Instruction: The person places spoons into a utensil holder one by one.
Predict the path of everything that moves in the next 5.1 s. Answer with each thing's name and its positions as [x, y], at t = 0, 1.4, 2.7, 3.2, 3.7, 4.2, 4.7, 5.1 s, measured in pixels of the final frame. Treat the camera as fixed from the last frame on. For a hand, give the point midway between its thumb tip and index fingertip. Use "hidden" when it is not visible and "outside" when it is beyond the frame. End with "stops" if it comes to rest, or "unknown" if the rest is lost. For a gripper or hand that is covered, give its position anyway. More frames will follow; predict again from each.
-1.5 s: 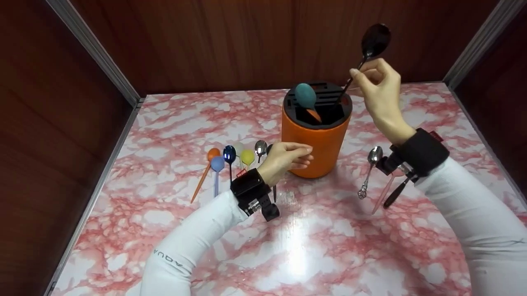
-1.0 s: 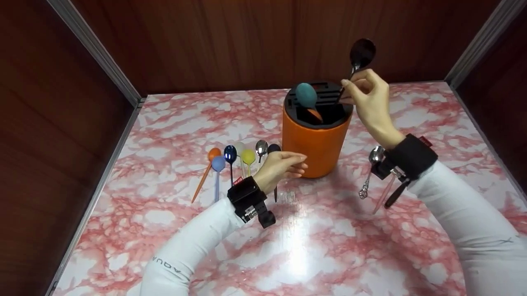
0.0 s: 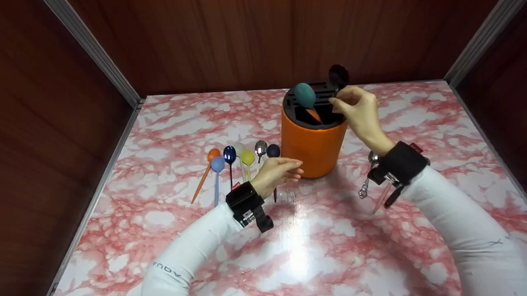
glossy black spoon: [338, 84] [350, 84] stops
matte dark navy spoon: [273, 154] [273, 154] [273, 154] [273, 154] [273, 154] [275, 169] stops
left hand: [305, 161] [295, 160] [278, 153] [276, 155] [277, 158] stops
right hand: [337, 96] [350, 110] [342, 145] [341, 153] [340, 159] [338, 164] [334, 167] [329, 168]

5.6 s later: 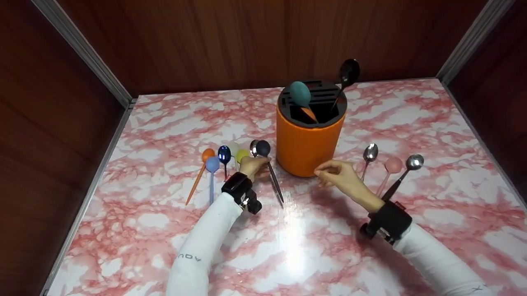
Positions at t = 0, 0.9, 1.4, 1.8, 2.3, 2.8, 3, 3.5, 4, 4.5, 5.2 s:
matte dark navy spoon: [272, 170] [284, 174] [287, 175] [287, 175] [288, 169] [290, 161] [290, 155] [290, 139] [288, 120] [276, 96] [274, 90]
left hand: [274, 158] [284, 162] [285, 162] [285, 162] [286, 156] [286, 147] [286, 142] [285, 125] [281, 104] [271, 84] [271, 76]
right hand: [320, 170] [309, 184] [306, 187] [307, 188] [309, 184] [314, 176] [315, 170] [317, 155] [323, 144] [329, 147] [333, 160]

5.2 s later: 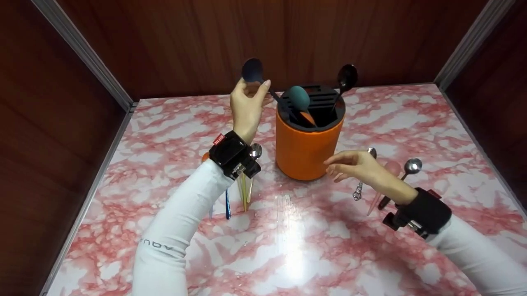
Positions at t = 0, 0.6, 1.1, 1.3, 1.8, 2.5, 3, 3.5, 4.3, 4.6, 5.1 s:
matte dark navy spoon: [273, 95] [278, 99] [282, 101] [284, 101] hidden hidden hidden hidden hidden hidden hidden
left hand: [271, 80] [284, 91] [289, 100] [290, 102] [275, 108] [253, 125] [248, 139] [251, 151] [257, 158] stops
right hand: [332, 163] [333, 168] [335, 169] [336, 171] [335, 174] [337, 176] [338, 176] [339, 178] [340, 180] stops

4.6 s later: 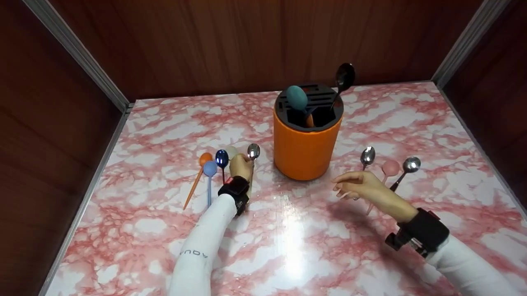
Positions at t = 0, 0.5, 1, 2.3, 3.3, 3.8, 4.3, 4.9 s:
steel spoon with cream handle: [252, 171] [255, 168] [256, 168] [254, 174] [262, 176] [269, 178] [276, 180] [285, 182]
left hand: [255, 159] [255, 159] [257, 160] [257, 162] [262, 162] [270, 165] [276, 169] [285, 171]
right hand: [340, 181] [341, 183] [343, 183] [341, 183] [338, 184] [334, 184] [325, 187] [314, 195]

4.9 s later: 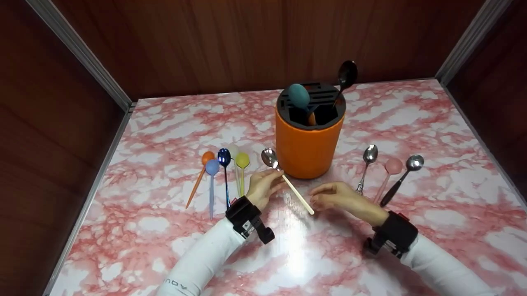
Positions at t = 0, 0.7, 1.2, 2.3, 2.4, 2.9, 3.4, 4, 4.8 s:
steel spoon with cream handle: [287, 181] [292, 182] [294, 182] [294, 166] [294, 164] [295, 155] [293, 143] [290, 129] [271, 101]
left hand: [287, 170] [292, 171] [293, 169] [293, 153] [293, 151] [293, 141] [292, 130] [287, 116] [268, 91]
right hand: [316, 194] [312, 202] [316, 202] [316, 189] [316, 187] [318, 178] [319, 167] [321, 159] [328, 165]

